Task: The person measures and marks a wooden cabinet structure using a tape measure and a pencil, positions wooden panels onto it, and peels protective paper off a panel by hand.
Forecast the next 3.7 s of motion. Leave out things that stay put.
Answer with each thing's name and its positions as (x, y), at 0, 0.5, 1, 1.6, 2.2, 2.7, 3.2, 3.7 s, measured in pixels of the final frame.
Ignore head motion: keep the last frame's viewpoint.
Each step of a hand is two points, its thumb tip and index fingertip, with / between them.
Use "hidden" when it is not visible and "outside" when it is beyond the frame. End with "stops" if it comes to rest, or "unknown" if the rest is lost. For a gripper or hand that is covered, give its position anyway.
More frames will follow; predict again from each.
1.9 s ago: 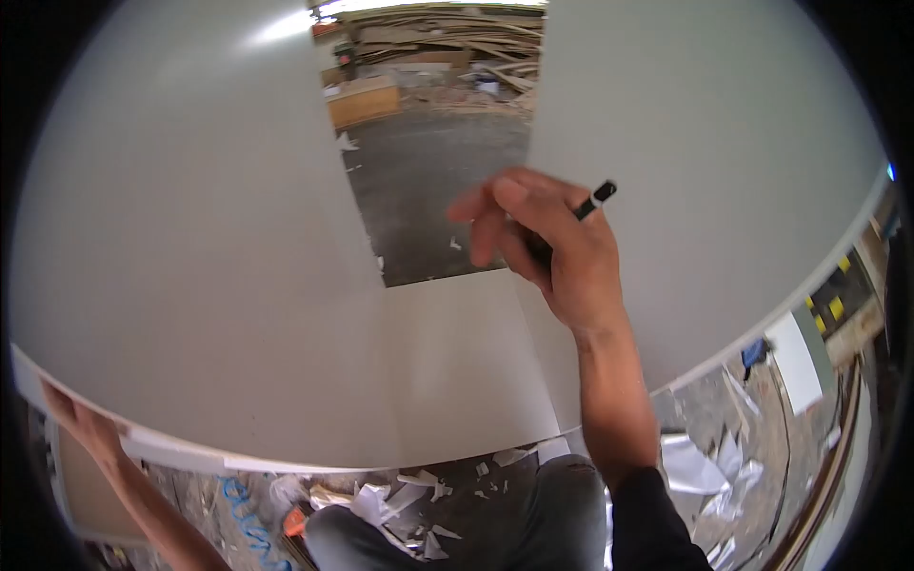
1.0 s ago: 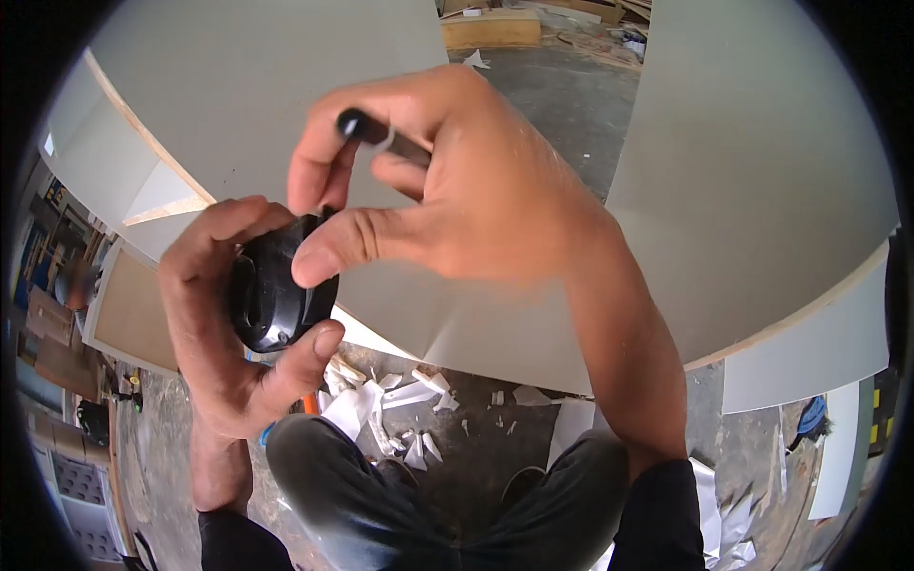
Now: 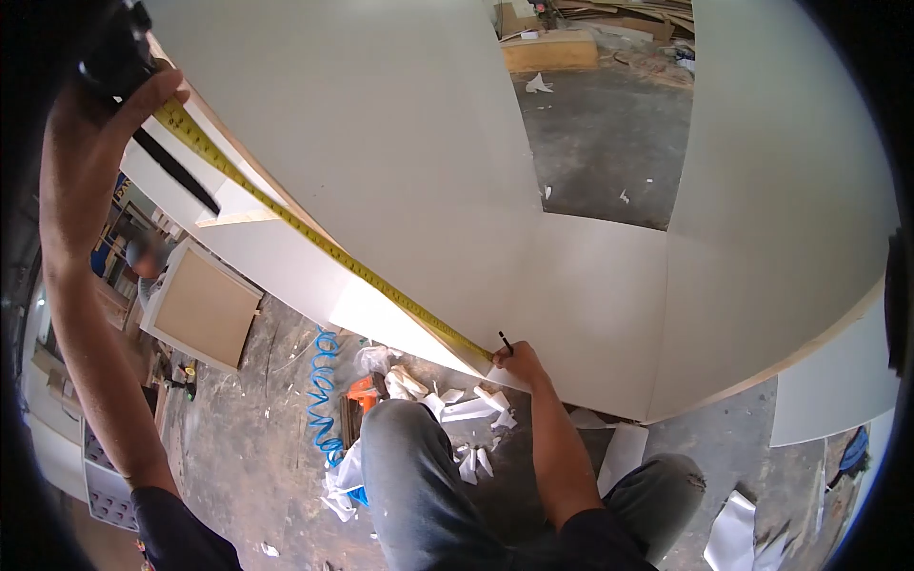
black tape measure with yellow blade: (117, 54) (220, 27) (239, 17) (227, 19) (234, 20) (252, 16) stops
dark green pencil: (507, 344) (504, 348) (496, 347) (493, 352) (542, 244) (422, 229) (412, 236) (409, 236)
left hand: (156, 94)/(161, 59) (271, 33)/outside (260, 42)/outside (235, 56)/outside (239, 56)/outside (249, 55)/outside stops
right hand: (493, 360)/(494, 359) (493, 364)/(499, 362) (494, 362)/(501, 359) (490, 370)/(497, 366) (561, 214)/(516, 202) (384, 199)/(369, 195) (366, 210)/(352, 203) (362, 210)/(349, 202)

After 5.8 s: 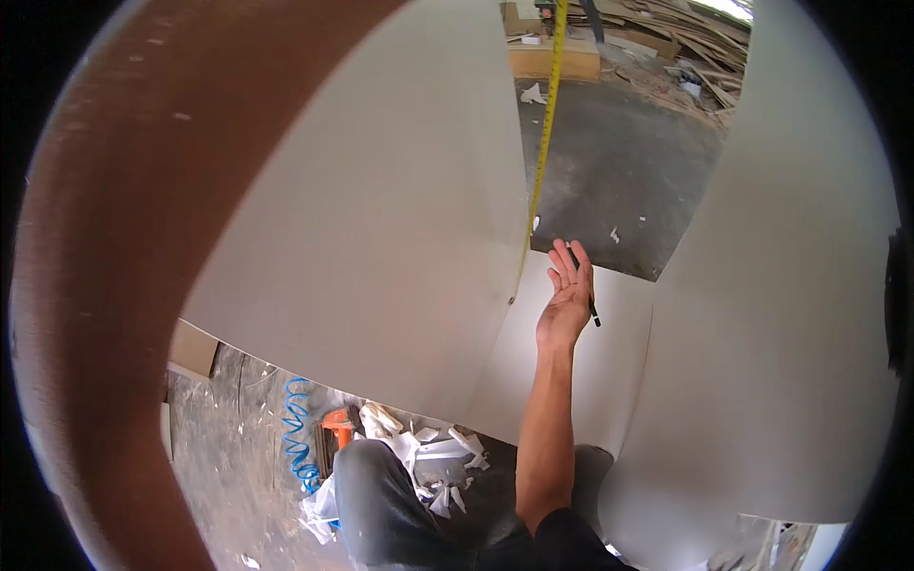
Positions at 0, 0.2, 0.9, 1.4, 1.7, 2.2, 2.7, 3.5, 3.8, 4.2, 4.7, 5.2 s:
black tape measure with yellow blade: hidden hidden (514, 70) outside outside (549, 4) (549, 19) (543, 5) (522, 5) (530, 36) (538, 44) (565, 48)
dark green pencil: hidden hidden (574, 247) (563, 195) (547, 131) (540, 116) (540, 119) (514, 117) (514, 121) (521, 126) (542, 107) (541, 107)

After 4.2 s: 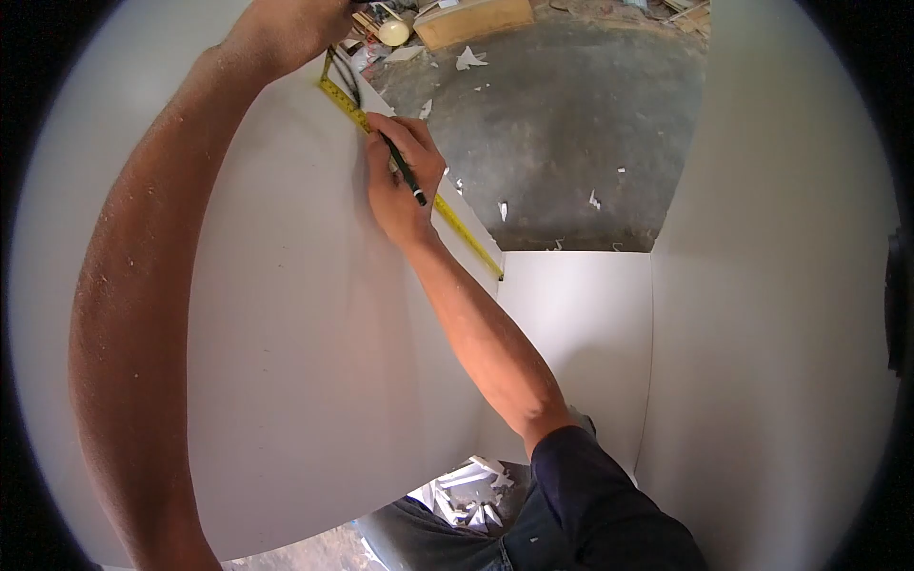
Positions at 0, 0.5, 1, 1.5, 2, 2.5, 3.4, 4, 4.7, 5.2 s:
black tape measure with yellow blade: (331, 64) (352, 67) (393, 51) (381, 52) (381, 50) (380, 49) (372, 55) (216, 41) outside hidden
dark green pencil: (403, 168) (425, 124) (423, 126) (420, 127) (418, 124) (418, 123) (424, 121) (588, 429) (588, 570) (632, 569)
left hand: outside outside outside outside outside outside outside (246, 64)/outside unknown
right hand: (379, 139)/(375, 119) (396, 104)/(380, 95) (394, 107)/(377, 102) (391, 107)/(374, 103) (388, 105)/(371, 102) (388, 103)/(371, 99) (397, 107)/(381, 103) (568, 411)/(547, 398) (553, 567)/(539, 534) (614, 537)/(634, 513)

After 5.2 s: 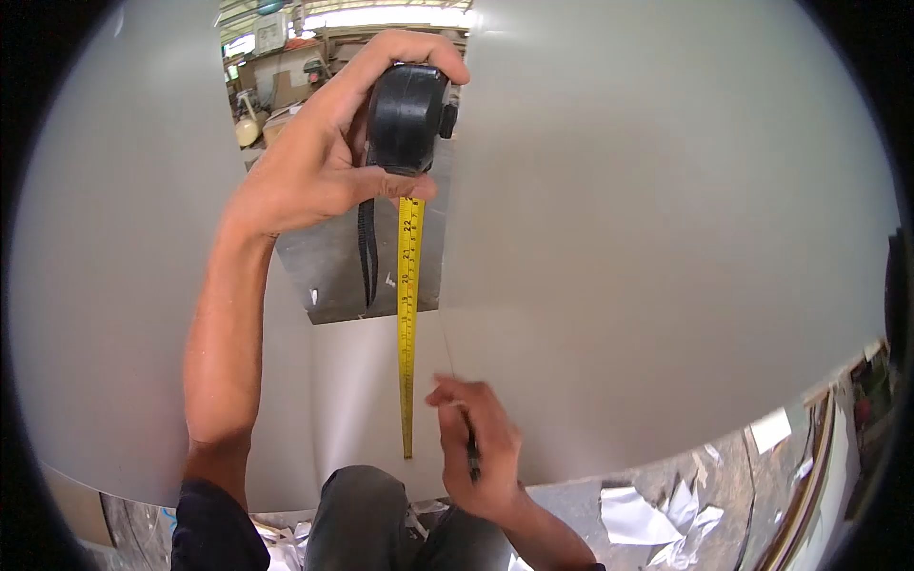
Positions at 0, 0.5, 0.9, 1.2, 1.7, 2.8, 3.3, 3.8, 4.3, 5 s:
black tape measure with yellow blade: (408, 118) (572, 173) (811, 185) (871, 361) hidden (552, 444) hidden hidden hidden hidden
dark green pencil: (471, 447) (485, 441) (518, 489) (550, 509) (556, 525) outside (641, 558) (645, 546) (654, 541) (653, 525)
left hand: (417, 189)/(456, 78) (503, 347)/(694, 177) unknown
right hand: (435, 420)/(433, 379) (474, 437)/(478, 422) (520, 467)/(530, 466) (549, 470)/(558, 486) (550, 477)/(566, 501) (596, 510)/(593, 486) (597, 507)/(621, 466) (592, 484)/(620, 451) (593, 482)/(626, 447) (582, 489)/(629, 436)

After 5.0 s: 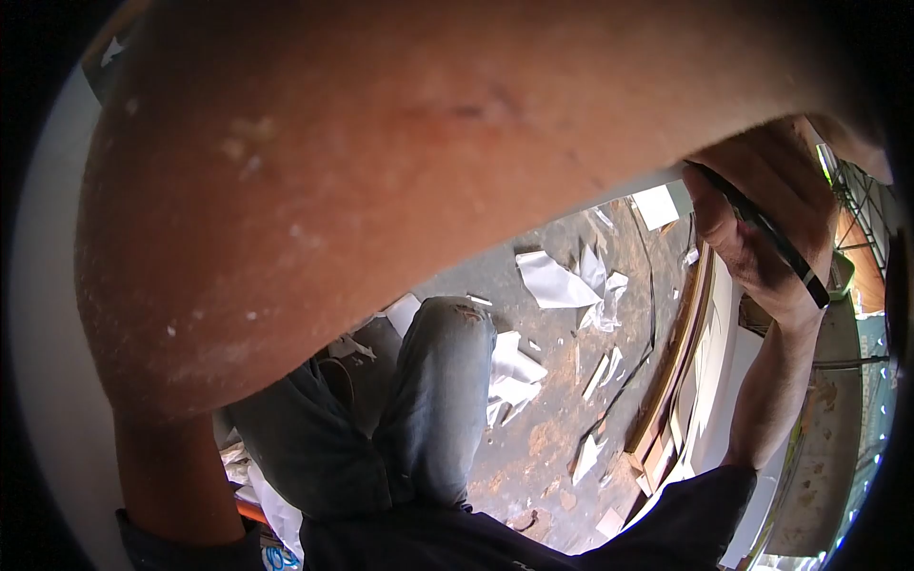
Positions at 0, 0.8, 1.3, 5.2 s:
right hand: (680, 198)/(700, 146) (689, 176)/(697, 153) (675, 198)/(695, 148) unknown

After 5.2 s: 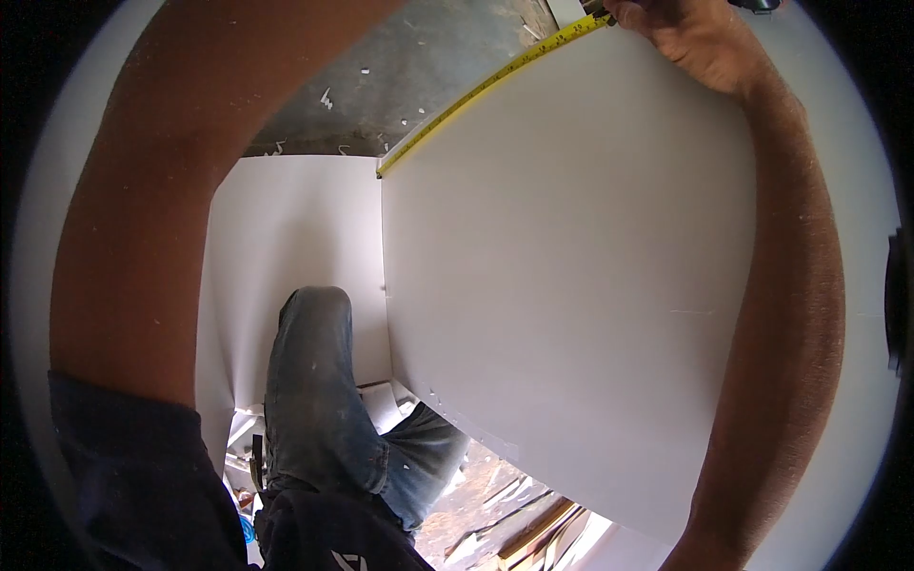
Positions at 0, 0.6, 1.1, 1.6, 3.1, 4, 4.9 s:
black tape measure with yellow blade: (574, 30) (571, 32) (571, 33) (572, 32) (605, 19) outside hidden
dark green pencil: (693, 3) outside outside outside (591, 265) (525, 543) (511, 530)
right hand: (625, 3)/outside (645, 20)/(639, 23) (642, 19)/(635, 21) (640, 16)/(635, 6) (533, 299)/(530, 286) (528, 527)/(538, 522) (527, 514)/(542, 506)

